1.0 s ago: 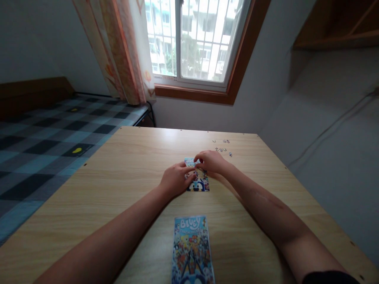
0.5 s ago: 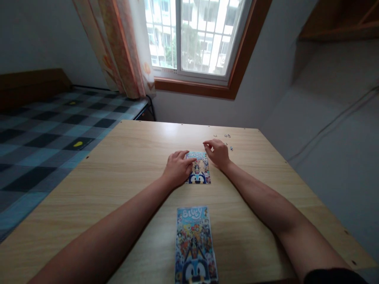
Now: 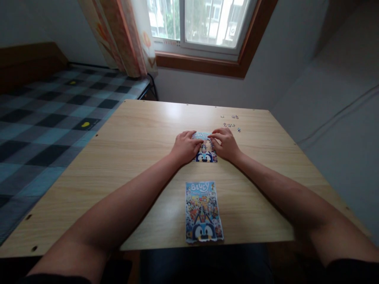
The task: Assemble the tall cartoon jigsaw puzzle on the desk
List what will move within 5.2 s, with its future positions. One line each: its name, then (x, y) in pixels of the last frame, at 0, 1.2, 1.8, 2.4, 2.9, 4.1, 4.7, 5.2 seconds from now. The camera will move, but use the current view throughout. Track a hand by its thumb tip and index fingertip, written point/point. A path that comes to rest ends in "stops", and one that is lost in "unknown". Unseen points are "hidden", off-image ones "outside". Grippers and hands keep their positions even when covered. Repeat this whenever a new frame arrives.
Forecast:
pale blue jigsaw piece: (223, 117) (223, 117) (223, 117) (223, 117) (223, 117) (223, 117) (215, 115) (203, 137)
left hand: (201, 144)/(203, 142) (190, 141)/(191, 136) (190, 142)/(191, 137) (189, 139)/(190, 135) (185, 135)/(188, 131) (183, 133)/(187, 132) (184, 135)/(188, 134) (190, 140)/(191, 138)
right hand: (211, 138)/(207, 138) (213, 145)/(205, 139) (211, 148)/(201, 142) (210, 145)/(202, 139) (211, 141)/(206, 135) (223, 118)/(221, 117) (217, 117)/(217, 117) (203, 141)/(201, 143)

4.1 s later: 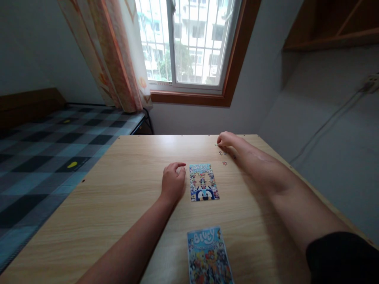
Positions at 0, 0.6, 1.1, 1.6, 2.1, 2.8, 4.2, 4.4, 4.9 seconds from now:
pale blue jigsaw piece: (217, 144) (211, 144) (204, 171) (199, 172) (199, 175) hidden hidden hidden hidden
left hand: (183, 168)/(186, 166) (184, 170)/(187, 167) (189, 174)/(190, 171) (189, 175)/(191, 172) (189, 175)/(191, 172) (192, 172)/(195, 170) (173, 176)/(174, 174) stops
right hand: (220, 146)/(218, 145) (214, 146)/(214, 146) (203, 174)/(202, 176) (201, 174)/(199, 174) (200, 175)/(198, 177) (238, 156)/(247, 160) (239, 148)/(236, 145) (237, 150)/(233, 147) (228, 154)/(227, 153)

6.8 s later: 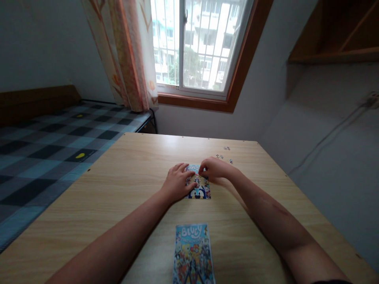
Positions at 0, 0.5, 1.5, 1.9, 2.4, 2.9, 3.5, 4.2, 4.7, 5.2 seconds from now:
orange patterned jigsaw piece: (221, 166) (221, 166) (221, 166) (221, 166) (221, 166) (221, 166) (221, 166) (222, 167) (199, 176) (192, 181)
left hand: (196, 184)/(195, 175) (196, 184)/(195, 174) (196, 184)/(195, 175) (186, 172)/(188, 169) (183, 172)/(188, 170) (172, 160)/(178, 164) (171, 160)/(178, 173) (174, 159)/(180, 171) (184, 167)/(186, 170) (183, 169)/(186, 169)
right hand: (203, 174)/(198, 175) (203, 174)/(199, 176) (204, 167)/(201, 168) (210, 170)/(206, 173) (212, 164)/(207, 165) (238, 155)/(237, 157) (224, 164)/(221, 159) (224, 170)/(223, 168) (201, 180)/(202, 177) (193, 185)/(192, 184)

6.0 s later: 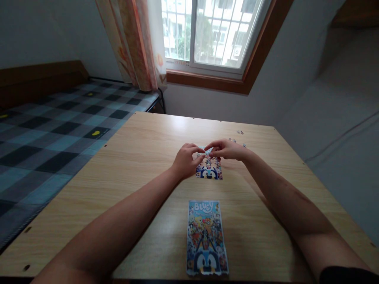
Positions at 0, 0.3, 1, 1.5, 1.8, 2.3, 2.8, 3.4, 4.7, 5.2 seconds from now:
left hand: (204, 155)/(205, 154) (209, 158)/(209, 156) (208, 156)/(208, 155) (202, 153)/(202, 152) (203, 161)/(203, 159) (202, 161)/(203, 159) (196, 154)/(200, 153) (201, 156)/(202, 158) (185, 146)/(187, 144) (181, 146)/(185, 143)
right hand: (209, 157)/(204, 152) (210, 156)/(205, 151) (219, 152)/(215, 152) (218, 157)/(213, 157) (214, 161)/(209, 160) (212, 164)/(206, 162) (211, 165)/(204, 161) (215, 161)/(209, 158) (220, 158)/(215, 162) (258, 144)/(254, 140)

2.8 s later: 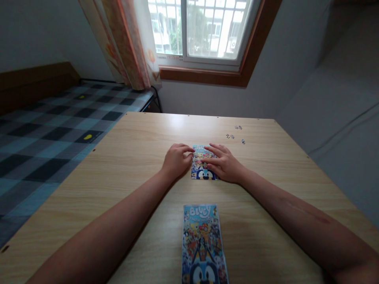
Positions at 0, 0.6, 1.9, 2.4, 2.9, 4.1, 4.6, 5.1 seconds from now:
left hand: (191, 154)/(195, 153) (196, 157)/(198, 158) (178, 146)/(181, 144) stops
right hand: (207, 166)/(200, 162) (211, 161)/(205, 158) (217, 157)/(211, 162) (257, 139)/(253, 136) (249, 136)/(246, 131) (231, 132)/(228, 131) (227, 137)/(225, 136) (227, 133)/(226, 136)

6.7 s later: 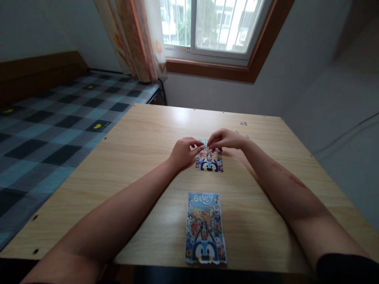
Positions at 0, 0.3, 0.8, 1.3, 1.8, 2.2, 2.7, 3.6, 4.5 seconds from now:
left hand: (204, 147)/(204, 146) (202, 147)/(203, 148) (201, 148)/(202, 149) (200, 149)/(201, 150) (200, 148)/(201, 149) (198, 149)/(203, 152) (194, 149)/(202, 149) (204, 151)/(206, 151) (192, 138)/(196, 137)
right hand: (211, 149)/(207, 147) (210, 149)/(208, 148) (210, 146)/(208, 144) (208, 148)/(205, 148) (207, 149)/(205, 147) (206, 150)/(205, 148) (216, 130)/(217, 132) (257, 120)/(254, 119) (237, 135)/(236, 135)

